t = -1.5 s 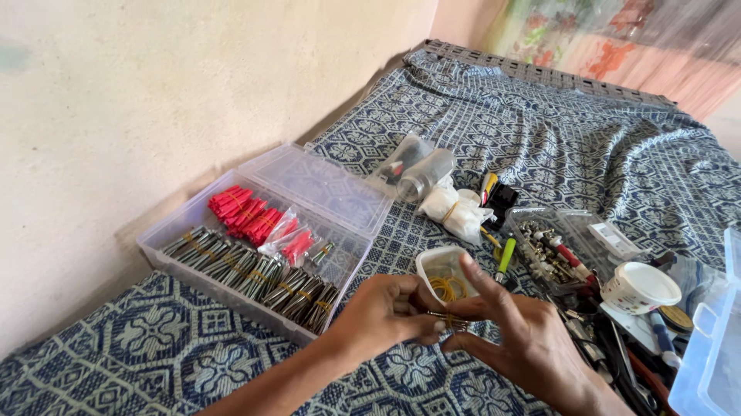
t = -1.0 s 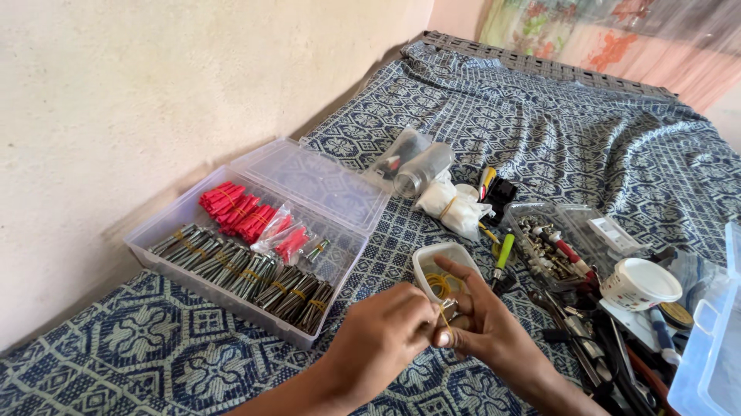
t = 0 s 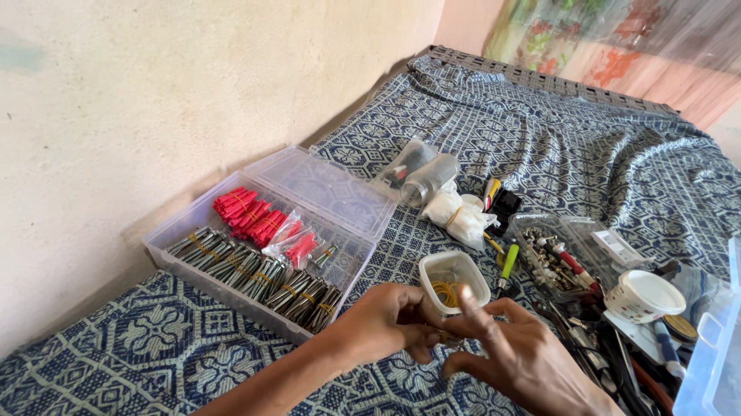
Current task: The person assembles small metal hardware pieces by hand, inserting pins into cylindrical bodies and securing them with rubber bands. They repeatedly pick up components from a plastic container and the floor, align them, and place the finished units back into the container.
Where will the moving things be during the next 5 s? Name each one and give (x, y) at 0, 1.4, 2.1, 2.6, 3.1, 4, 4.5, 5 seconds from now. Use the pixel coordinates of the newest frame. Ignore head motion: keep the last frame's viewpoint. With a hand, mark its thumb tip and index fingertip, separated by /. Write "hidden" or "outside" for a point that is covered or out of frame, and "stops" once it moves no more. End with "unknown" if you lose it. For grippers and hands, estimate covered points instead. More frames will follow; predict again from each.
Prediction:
small bundle of metal screws with yellow rubber band: (452, 340) (446, 303) (448, 304) (445, 306) (447, 303) (452, 304) (450, 310) (449, 310)
left hand: (431, 337)/(435, 330) (439, 308)/(440, 297) (436, 302)/(438, 303) (429, 296)/(430, 304) (439, 314)/(436, 303) (441, 320)/(440, 310) stops
right hand: (448, 371)/(464, 284) (464, 316)/(458, 292) (462, 312)/(456, 290) (464, 315)/(462, 294) (466, 311)/(462, 295) (463, 311)/(462, 291) (463, 315)/(458, 298) (460, 313)/(455, 299)

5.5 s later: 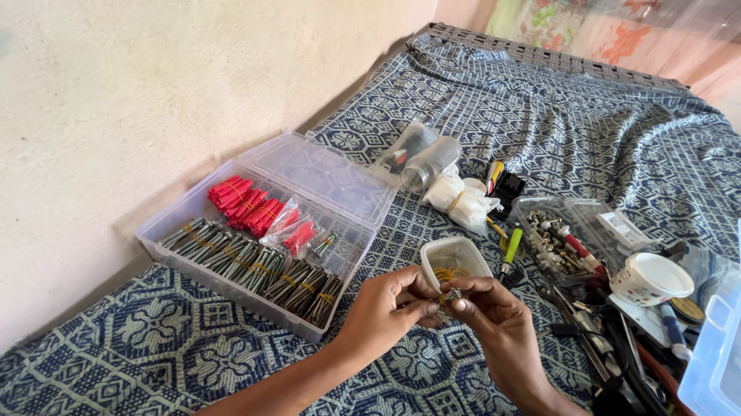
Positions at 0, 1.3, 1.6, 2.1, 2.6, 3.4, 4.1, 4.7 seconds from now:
small bundle of metal screws with yellow rubber band: (449, 297) (449, 303) (445, 297) (440, 302) (421, 283) (357, 260) (309, 242) (309, 242)
left hand: (433, 308)/(436, 303) (432, 304)/(432, 304) (431, 301)/(430, 299) (434, 312)/(430, 304) (401, 271)/(393, 269) (326, 217)/(316, 221) (426, 324)/(422, 316) (497, 345)/(503, 332)
right hand: (460, 306)/(457, 287) (465, 302)/(463, 293) (466, 299)/(460, 292) (456, 299)/(442, 286) (430, 285)/(419, 280) (331, 238)/(330, 233) (502, 307)/(495, 296) (529, 379)/(534, 338)

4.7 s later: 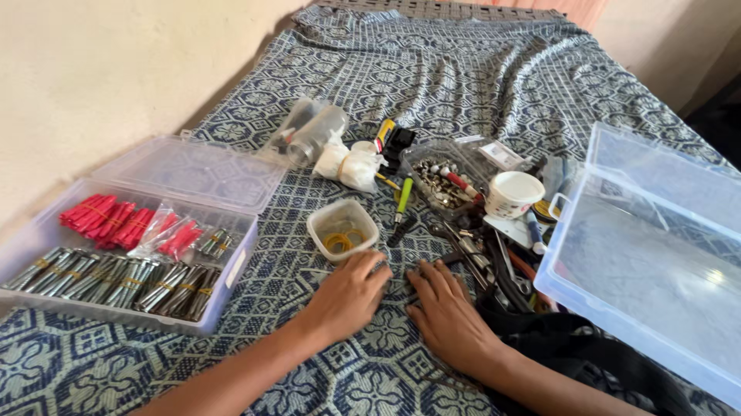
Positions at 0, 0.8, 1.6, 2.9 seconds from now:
thin dark metal bit: hidden (467, 375) (467, 374) (490, 280)
left hand: (382, 287)/(386, 274) (437, 286)/(434, 264) (455, 388)/(446, 363) (500, 293)/(507, 290)
right hand: (411, 309)/(412, 272) (471, 334)/(481, 293) (534, 389)/(526, 366) (525, 374)/(519, 356)

